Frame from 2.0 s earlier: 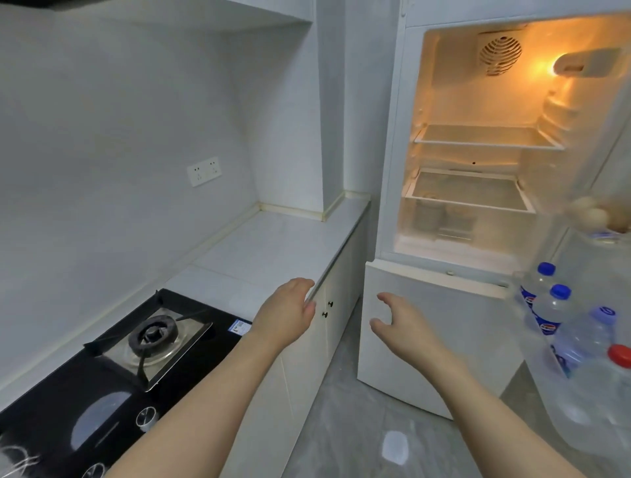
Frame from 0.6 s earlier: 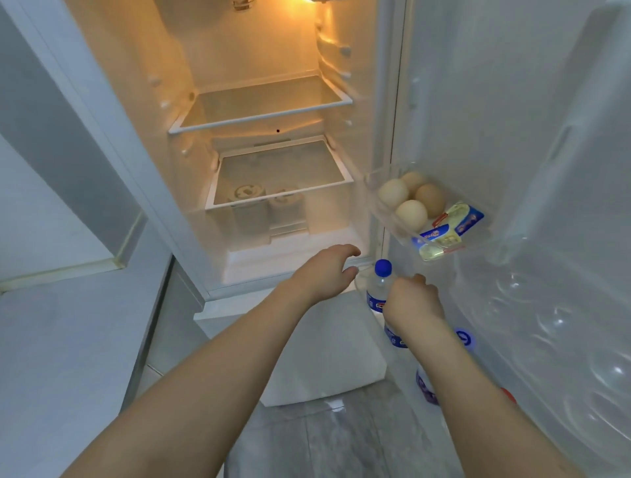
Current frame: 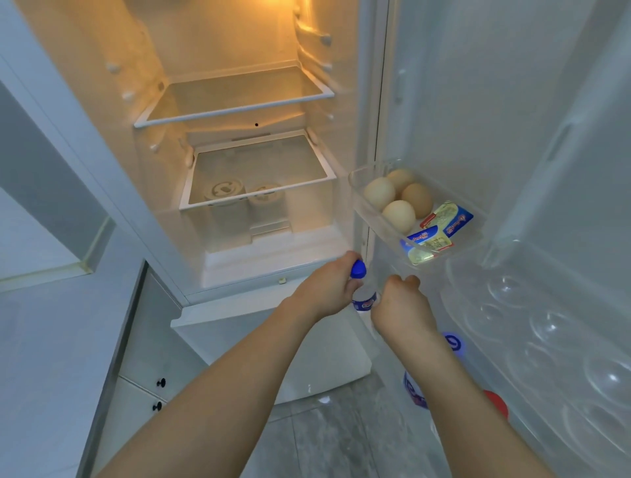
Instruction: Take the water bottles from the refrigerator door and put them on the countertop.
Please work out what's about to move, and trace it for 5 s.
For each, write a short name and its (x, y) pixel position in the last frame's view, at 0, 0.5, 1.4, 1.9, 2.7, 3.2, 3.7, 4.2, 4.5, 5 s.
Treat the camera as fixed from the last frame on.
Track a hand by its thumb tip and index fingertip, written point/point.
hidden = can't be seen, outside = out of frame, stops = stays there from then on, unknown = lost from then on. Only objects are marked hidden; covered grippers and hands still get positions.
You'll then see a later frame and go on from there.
small blue-capped water bottle: (363, 291) (287, 270) outside hidden hidden hidden hidden hidden hidden hidden
small blue-capped water bottle: (357, 316) (328, 292) outside hidden hidden hidden hidden hidden hidden hidden
left hand: (359, 277)/(358, 264) (273, 260)/(270, 240) outside unknown
right hand: (387, 303)/(391, 291) (336, 280)/(341, 271) outside unknown

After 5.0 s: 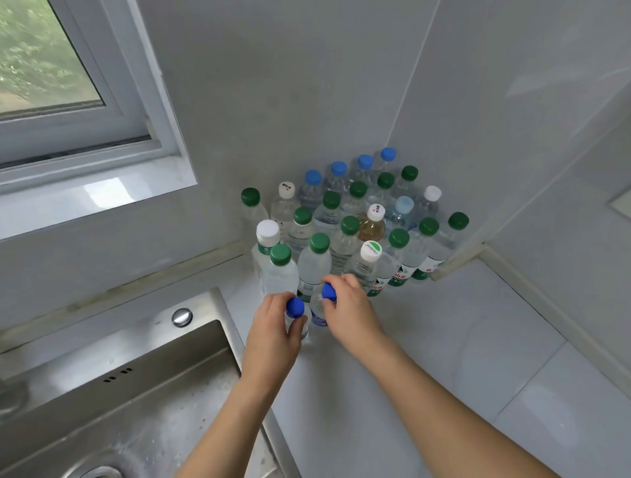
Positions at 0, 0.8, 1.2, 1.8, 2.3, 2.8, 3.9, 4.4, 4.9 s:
left hand: (302, 316)/(297, 300) (438, 342)/(444, 312) outside unknown
right hand: (330, 298)/(323, 278) (487, 379)/(501, 339) outside unknown

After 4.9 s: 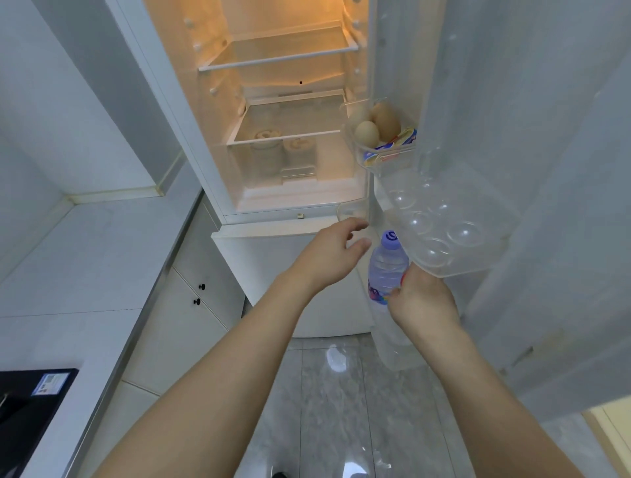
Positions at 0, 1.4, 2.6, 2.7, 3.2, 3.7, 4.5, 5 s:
purple-capped water bottle: (386, 269) (329, 209) (98, 303) (80, 312) outside outside hidden hidden
red-capped clear water bottle: (402, 296) (387, 276) (129, 275) (108, 285) (40, 320) outside hidden hidden
left hand: (367, 238)/(367, 223) (312, 203)/(302, 189) (56, 289)/(52, 276) (37, 300)/(33, 287) outside outside unknown
right hand: (400, 289)/(409, 275) (384, 267)/(383, 266) (137, 253)/(142, 245) (115, 260)/(122, 254) (34, 297)/(33, 292) outside unknown

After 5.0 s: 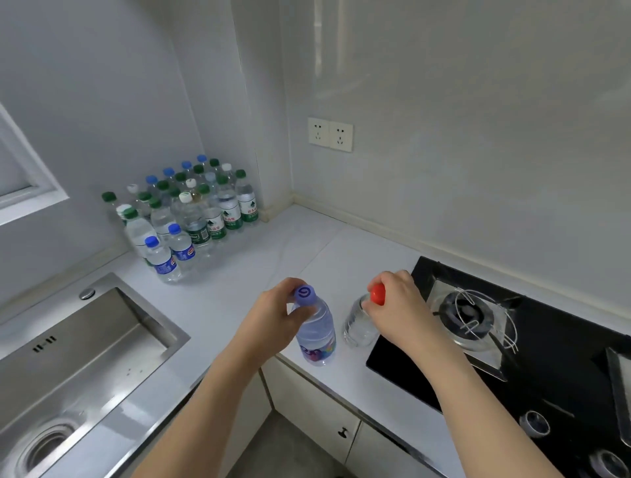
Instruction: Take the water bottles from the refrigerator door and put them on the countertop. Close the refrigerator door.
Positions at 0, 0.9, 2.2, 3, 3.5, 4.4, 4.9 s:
purple-capped water bottle: (314, 327) (265, 216) (236, 192) (239, 192) (241, 191) hidden hidden
red-capped clear water bottle: (363, 320) (301, 228) (256, 205) (253, 204) (253, 204) hidden hidden
left hand: (311, 303)/(311, 292) (261, 217)/(259, 210) (238, 200)/(236, 193) (254, 193)/(247, 184) (348, 183)/(347, 166) (548, 235)/(571, 211) outside
right hand: (365, 296)/(370, 284) (299, 210)/(301, 205) (250, 196)/(251, 192) (291, 192)/(299, 174) (385, 194)/(399, 174) (610, 284)/outside outside

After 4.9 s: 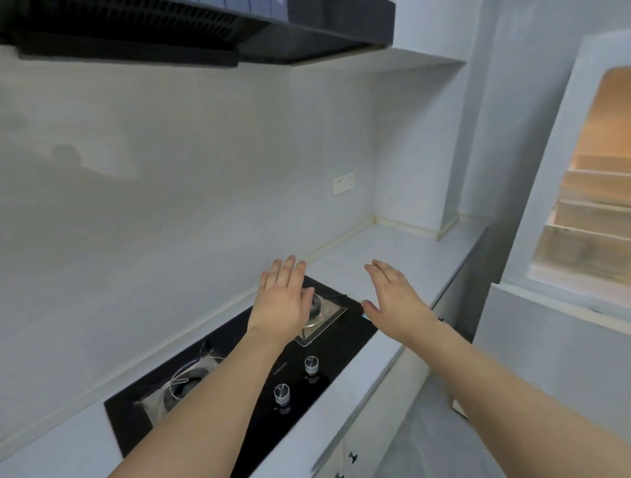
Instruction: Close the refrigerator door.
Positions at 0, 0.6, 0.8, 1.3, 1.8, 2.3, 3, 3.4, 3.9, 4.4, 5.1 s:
left hand: (308, 287)/(301, 261) (416, 303)/(406, 274) (413, 297)/(403, 270) (502, 324)/(476, 294) outside/(594, 342) outside unknown
right hand: (364, 295)/(368, 259) (471, 306)/(468, 267) (476, 304)/(473, 267) (608, 334)/(588, 289) outside outside unknown

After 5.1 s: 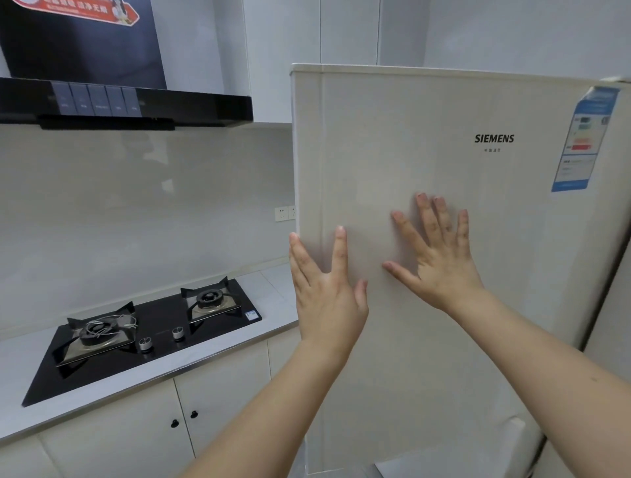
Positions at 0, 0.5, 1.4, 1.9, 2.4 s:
white Siemens refrigerator door: (439, 271) (440, 261) (451, 245) (463, 245) (484, 249)
left hand: (365, 277)/(338, 226) (351, 244)/(322, 205) (357, 207)/(329, 182) (367, 201)/(343, 178) (380, 196)/(361, 175)
right hand: (387, 263)/(399, 210) (377, 248)/(388, 202) (378, 225)/(380, 193) (383, 218)/(386, 188) (397, 210)/(398, 185)

